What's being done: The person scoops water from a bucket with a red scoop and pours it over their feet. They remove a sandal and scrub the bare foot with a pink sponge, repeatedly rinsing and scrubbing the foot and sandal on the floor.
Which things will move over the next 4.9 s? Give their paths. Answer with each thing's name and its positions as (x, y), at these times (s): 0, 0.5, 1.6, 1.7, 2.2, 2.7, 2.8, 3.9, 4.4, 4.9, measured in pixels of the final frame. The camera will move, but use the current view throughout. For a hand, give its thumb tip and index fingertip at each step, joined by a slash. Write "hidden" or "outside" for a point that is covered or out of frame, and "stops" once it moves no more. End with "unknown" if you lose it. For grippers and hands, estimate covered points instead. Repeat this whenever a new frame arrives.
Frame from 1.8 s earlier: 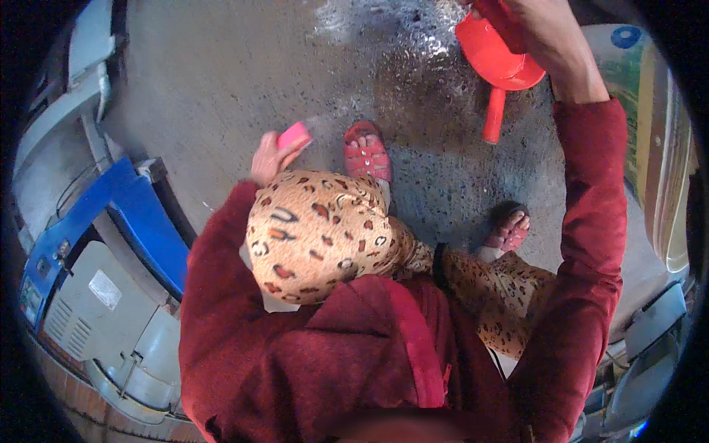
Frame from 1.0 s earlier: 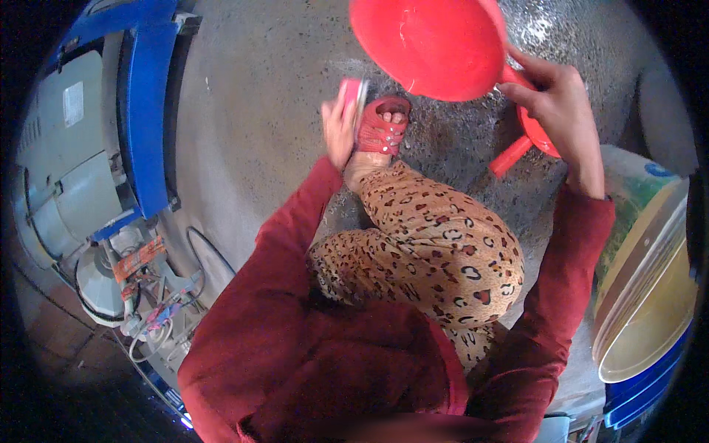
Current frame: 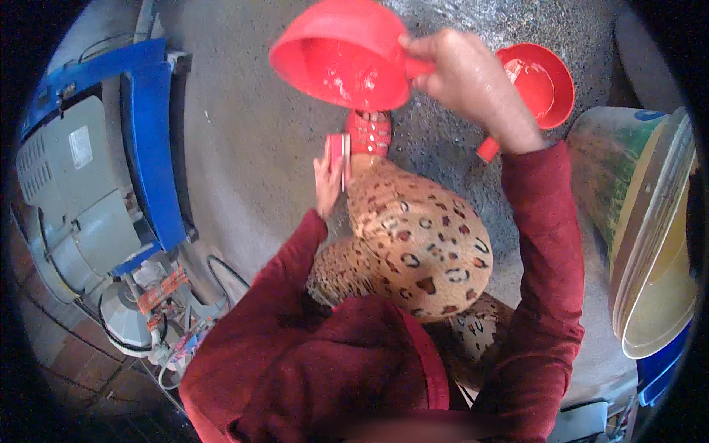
pink scrub brush: (338, 155) (366, 120) (372, 153) (367, 174) (378, 154) (376, 166) (372, 137) (350, 144) (365, 66) (321, 31)
red plastic water scoop: (342, 55) (369, 32) (372, 31) (370, 20) (414, 24) (398, 27) (398, 33) (378, 11) (366, 15) (375, 1)
left hand: (344, 142)/(333, 122) (373, 135)/(386, 118) (360, 144)/(372, 142) (360, 159)/(369, 152) (357, 136)/(373, 134) (355, 154)/(368, 156) (351, 128)/(365, 128) (336, 156)/(354, 144) (347, 75)/(373, 68) (312, 43)/(332, 31)
right hand: (418, 72)/(406, 39) (466, 38)/(465, 32) (475, 5)/(466, 0) outside (523, 11)/(514, 5) (512, 10)/(499, 3) (515, 9)/(502, 1) outside outside outside

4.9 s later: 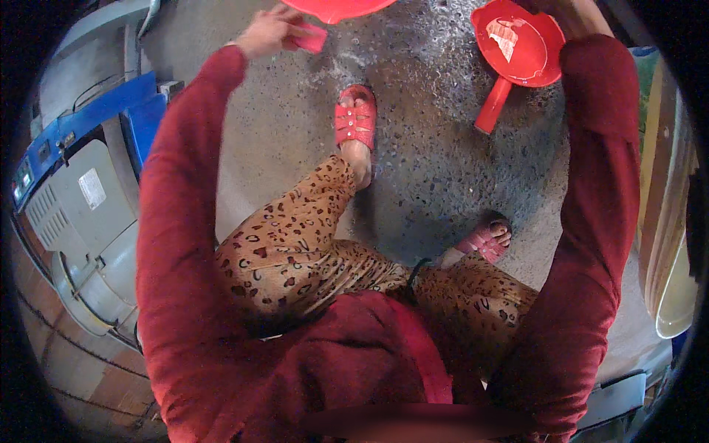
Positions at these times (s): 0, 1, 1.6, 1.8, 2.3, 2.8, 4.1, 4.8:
pink scrub brush: (307, 38) (340, 94) (338, 146) (336, 103) (342, 90) (342, 97) (344, 70) (349, 115)
red plastic water scoop: (338, 7) (350, 12) (329, 47) (323, 40) (337, 22) (320, 54) (364, 35) (344, 45)
left hand: (301, 51)/(318, 36) (338, 110)/(330, 86) (350, 147)/(341, 128) (339, 110)/(327, 91) (339, 105)/(327, 85) (340, 113)/(322, 92) (331, 111)/(352, 103) (328, 116)/(349, 111)
right hand: outside outside (403, 48)/(395, 25) (401, 30)/(391, 11) (411, 2)/outside (406, 34)/(383, 3) outside outside

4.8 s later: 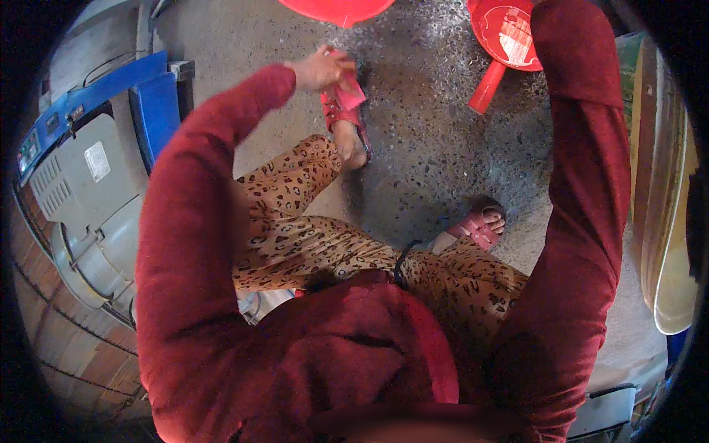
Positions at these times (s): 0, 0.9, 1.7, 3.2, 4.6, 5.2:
pink scrub brush: (348, 91) (371, 148) (351, 87) (358, 61) hidden (192, 79)
red plastic water scoop: (336, 9) (339, 9) (343, 25) (325, 13) hidden hidden
left hand: (327, 91)/(348, 87) (353, 138)/(364, 136) (330, 86)/(344, 82) (352, 77)/(360, 58) (270, 10)/outside (204, 42)/(215, 33)

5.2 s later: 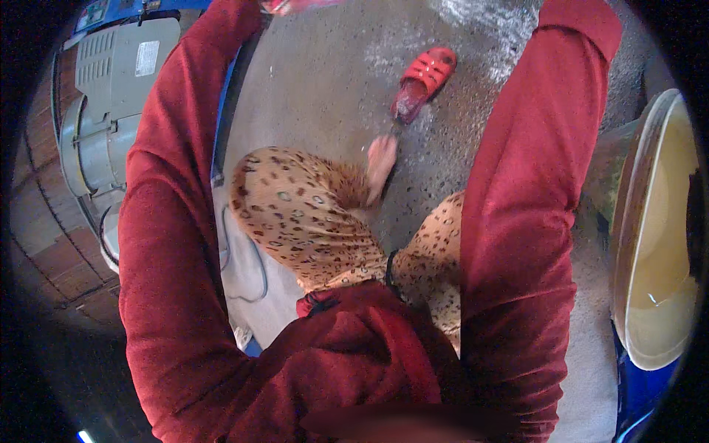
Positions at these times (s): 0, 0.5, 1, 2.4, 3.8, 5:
pink scrub brush: (297, 4) (374, 82) (416, 91) (419, 81) (404, 105) (382, 108)
red plastic water scoop: hidden hidden (423, 17) (414, 34) (405, 29) (417, 26)
left hand: outside (373, 87)/(377, 66) (411, 115)/(412, 90) (405, 97)/(426, 87) (392, 107)/(415, 116) (373, 112)/(396, 119)

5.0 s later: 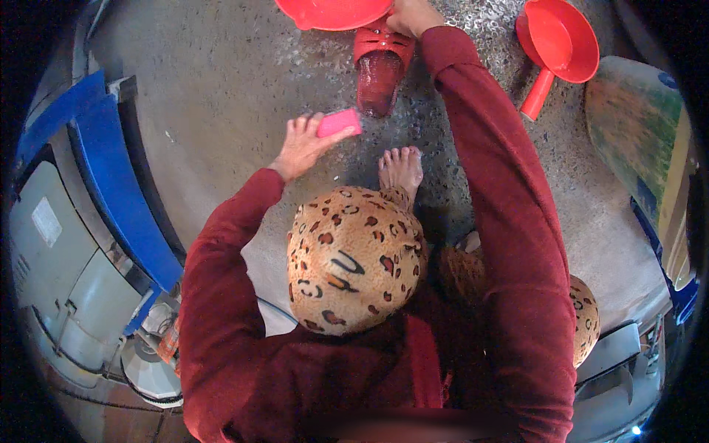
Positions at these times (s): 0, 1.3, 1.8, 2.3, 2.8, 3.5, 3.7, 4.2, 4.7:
pink scrub brush: (338, 124) (313, 106) (349, 98) (325, 106) (341, 126) (339, 127) (349, 70) (357, 94) (359, 112)
red plastic water scoop: (335, 10) (317, 5) (310, 5) (313, 3) (316, 1) (313, 1) (304, 5) outside outside
left hand: (328, 133)/(361, 129) (310, 125)/(329, 109) (334, 110)/(366, 108) (316, 117)/(343, 109) (327, 137)/(357, 134) (340, 142)/(350, 124) (369, 89)/(370, 64) (367, 107)/(373, 81) (364, 129)/(370, 106)
right hand: (396, 19)/(399, 16) (382, 15)/(382, 9) (381, 21)/(381, 15) (380, 21)/(384, 19) (380, 20)/(381, 17) (382, 20)/(385, 17) (380, 18)/(382, 14) (384, 13)/(387, 10) (391, 1)/outside

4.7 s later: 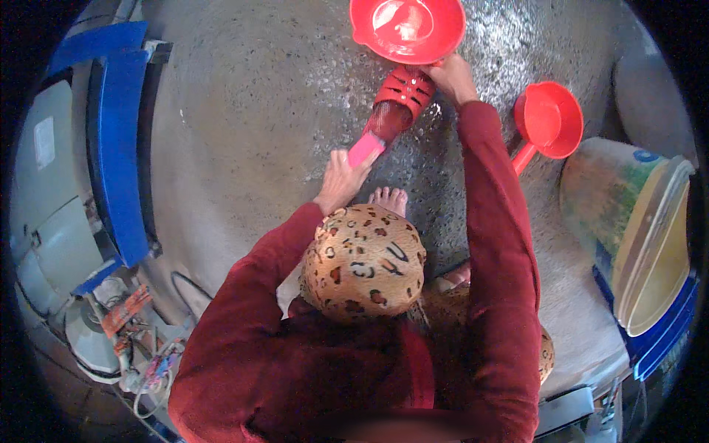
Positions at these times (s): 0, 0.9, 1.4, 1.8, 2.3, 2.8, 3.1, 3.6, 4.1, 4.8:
pink scrub brush: (364, 151) (373, 72) hidden hidden hidden hidden hidden outside outside (363, 64)
red plastic water scoop: (408, 23) hidden hidden hidden hidden hidden hidden (667, 201) hidden (475, 28)
left hand: (364, 167)/(376, 148) (379, 56)/(380, 48) outside unknown
right hand: (419, 61)/(425, 54) (650, 144)/(663, 130) unknown

